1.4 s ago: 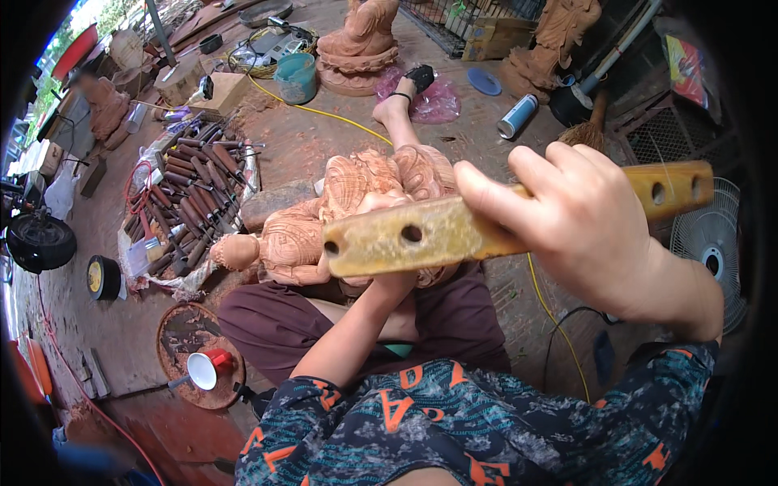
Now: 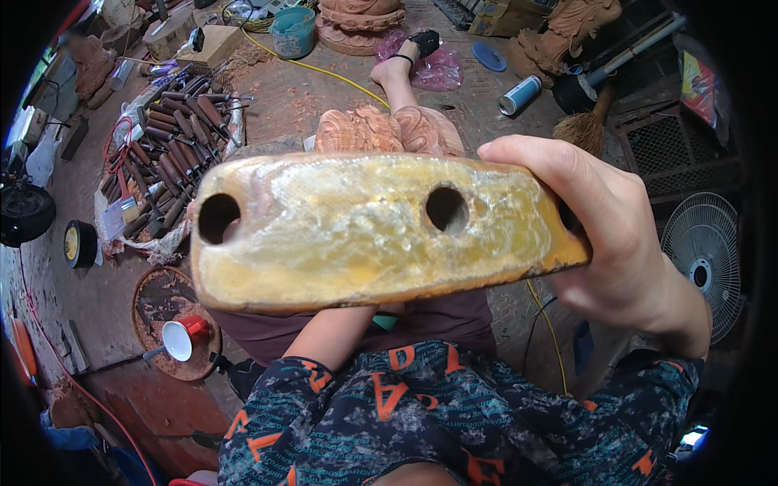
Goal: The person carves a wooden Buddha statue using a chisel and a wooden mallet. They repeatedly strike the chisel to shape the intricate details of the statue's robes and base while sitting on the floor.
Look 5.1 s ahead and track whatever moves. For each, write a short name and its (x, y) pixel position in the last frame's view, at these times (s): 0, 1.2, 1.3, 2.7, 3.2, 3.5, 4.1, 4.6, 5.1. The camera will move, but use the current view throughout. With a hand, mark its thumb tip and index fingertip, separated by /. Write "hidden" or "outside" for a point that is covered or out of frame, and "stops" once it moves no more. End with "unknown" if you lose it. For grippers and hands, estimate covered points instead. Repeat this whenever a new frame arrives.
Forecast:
left hand: (431, 197)/(429, 175) (372, 203)/(392, 197) (376, 201)/(395, 195) (423, 186)/(423, 177) (466, 187)/(461, 171) (380, 154)/(396, 158) (403, 133)/(412, 150) (451, 123)/(453, 131) (392, 112)/(404, 129)
right hand: (524, 237)/(500, 153) (552, 210)/(523, 144) (549, 211)/(517, 144) (523, 185)/(495, 121) (560, 180)/(531, 137) (558, 163)/(523, 91) (543, 137)/(526, 46) (597, 127)/(541, 82) (576, 157)/(550, 90)

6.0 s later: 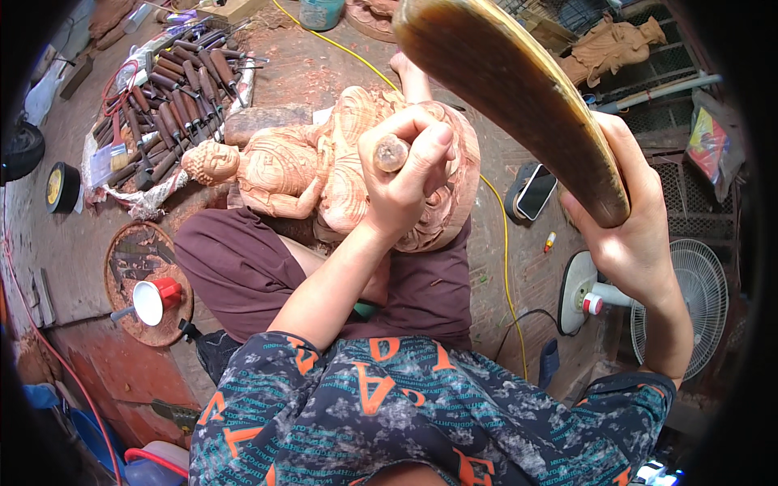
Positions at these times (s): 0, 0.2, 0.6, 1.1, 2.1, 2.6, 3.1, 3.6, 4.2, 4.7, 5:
left hand: (439, 126)/(442, 152) (434, 121)/(440, 149) (424, 124)/(430, 154) (412, 128)/(422, 156) (439, 194)/(451, 198) (441, 213)/(438, 178) (459, 206)/(449, 183) (468, 202)/(452, 189) (485, 203)/(469, 205) (388, 145)/(385, 155) (220, 64)/(202, 43)
right hand: (577, 189)/(570, 118) (578, 184)/(577, 104) (575, 187)/(580, 96) (570, 189)/(573, 96) (588, 208)/(581, 150) (566, 226)/(553, 160) (558, 227)/(545, 160) (557, 228)/(553, 162) (578, 247)/(581, 209) (472, 254)/(482, 219) (433, 252)/(443, 212)

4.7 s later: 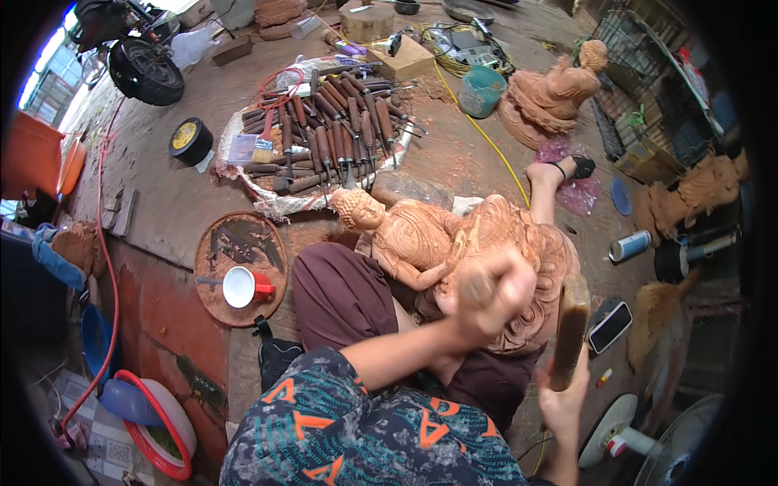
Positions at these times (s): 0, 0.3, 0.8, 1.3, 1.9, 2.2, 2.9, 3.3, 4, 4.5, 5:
left hand: (521, 272)/(515, 277) (390, 120)/(378, 91) (346, 135)/(342, 137) (347, 160)/(334, 156) (405, 232)/(413, 241) (421, 352)/(424, 373) (300, 112)/(296, 112) (314, 71)/(317, 73) (645, 352)/(669, 315) (638, 358)/(655, 312) (645, 383)/(653, 358)
right hand: (539, 371)/(559, 345) (510, 357)/(532, 328) (524, 348)/(545, 317) (524, 349)/(545, 317) (520, 351)/(541, 323) (517, 350)/(536, 324) (521, 352)/(542, 327) (524, 349)/(539, 316) (658, 365)/(676, 338) (651, 385)/(679, 362) (639, 396)/(674, 364)

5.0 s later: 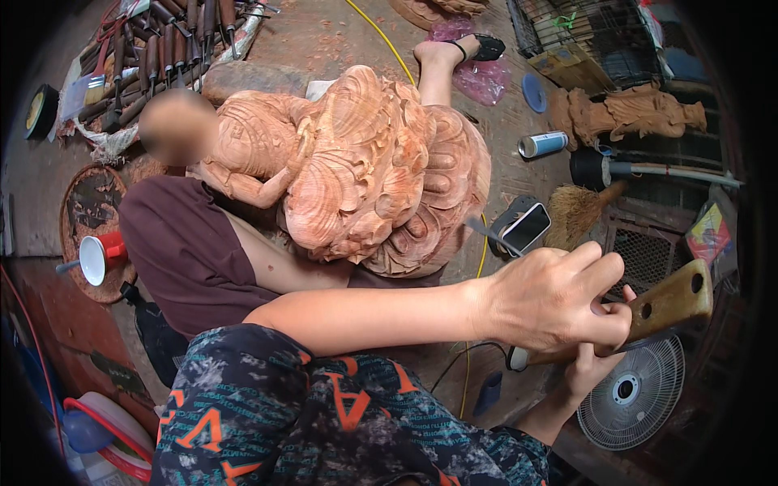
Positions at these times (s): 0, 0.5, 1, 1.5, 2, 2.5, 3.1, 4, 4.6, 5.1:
left hand: (601, 334)/(613, 304) (593, 328)/(603, 297) (579, 306)/(608, 272) (579, 336)/(599, 293) (581, 320)/(605, 280) (579, 328)/(609, 289) (579, 323)/(619, 289) (596, 279)/(624, 251) (564, 348)/(589, 310) (561, 335)/(586, 306)
right hand: (586, 334)/(622, 294) (611, 339)/(655, 309) (582, 331)/(620, 311) (585, 347)/(634, 312) (587, 335)/(627, 322) (588, 340)/(631, 314) (569, 334)/(595, 317) (585, 327)/(619, 309) (585, 355)/(634, 342) (582, 355)/(619, 350)

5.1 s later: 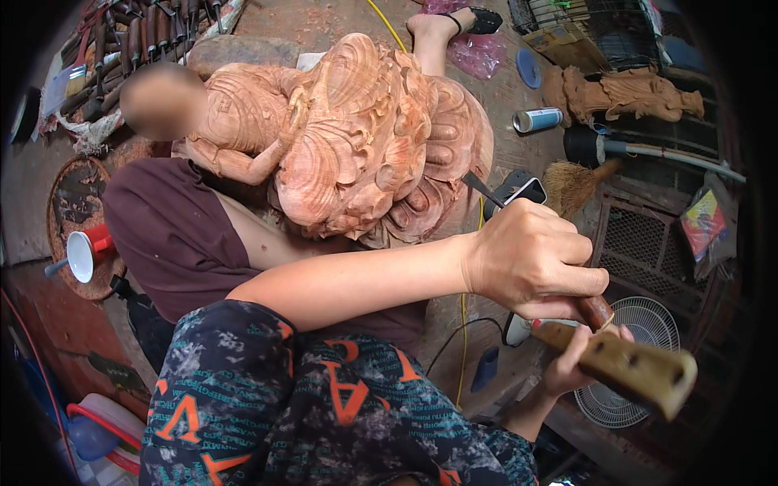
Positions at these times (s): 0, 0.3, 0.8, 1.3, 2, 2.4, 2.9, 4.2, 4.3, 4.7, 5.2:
left hand: (569, 311)/(594, 282) (575, 317)/(592, 291) (611, 268)/(629, 225) (575, 324)/(603, 294) (548, 310)/(568, 285) (591, 266)/(595, 248) (533, 319)/(522, 244) (456, 180)/(428, 154) (441, 142)/(410, 122) (507, 234)/(490, 201) (524, 292)/(521, 266)
right hand: (585, 331)/(621, 327) (563, 316)/(601, 301) (616, 304)/(652, 285) (582, 314)/(632, 292) (555, 326)/(591, 313) (543, 301)/(575, 279) (568, 286)/(605, 237) (581, 306)/(604, 271) (584, 297)/(614, 264) (568, 300)/(627, 267) (592, 298)/(643, 270)

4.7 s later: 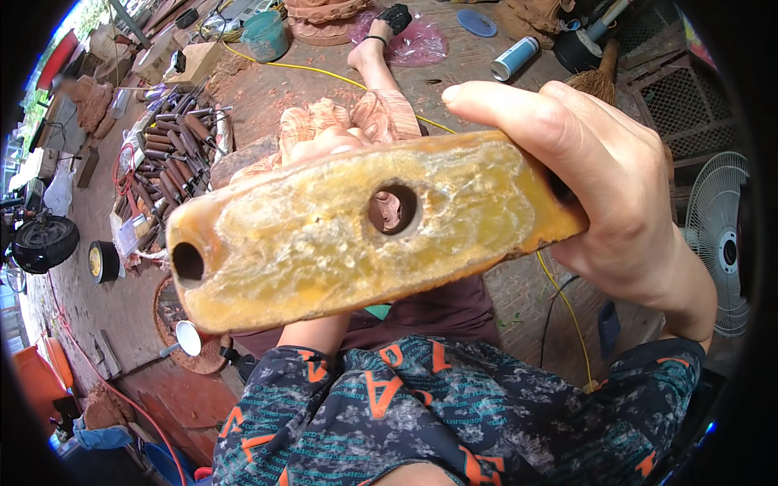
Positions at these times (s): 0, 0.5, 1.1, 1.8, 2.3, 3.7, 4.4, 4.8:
left hand: (397, 175)/(380, 161) (484, 217)/(465, 194) (548, 230)/(517, 221) (552, 204)/(524, 192) (543, 234)/(522, 219) (548, 101)/(517, 69) (550, 206)/(536, 160) (569, 209)/(561, 144)
right hand: (503, 194)/(477, 102) (553, 174)/(546, 85) (604, 236)/(640, 199) (602, 226)/(637, 181) (586, 234)/(626, 190) (601, 173)/(617, 117) (593, 210)/(644, 155) (597, 215)/(630, 171)

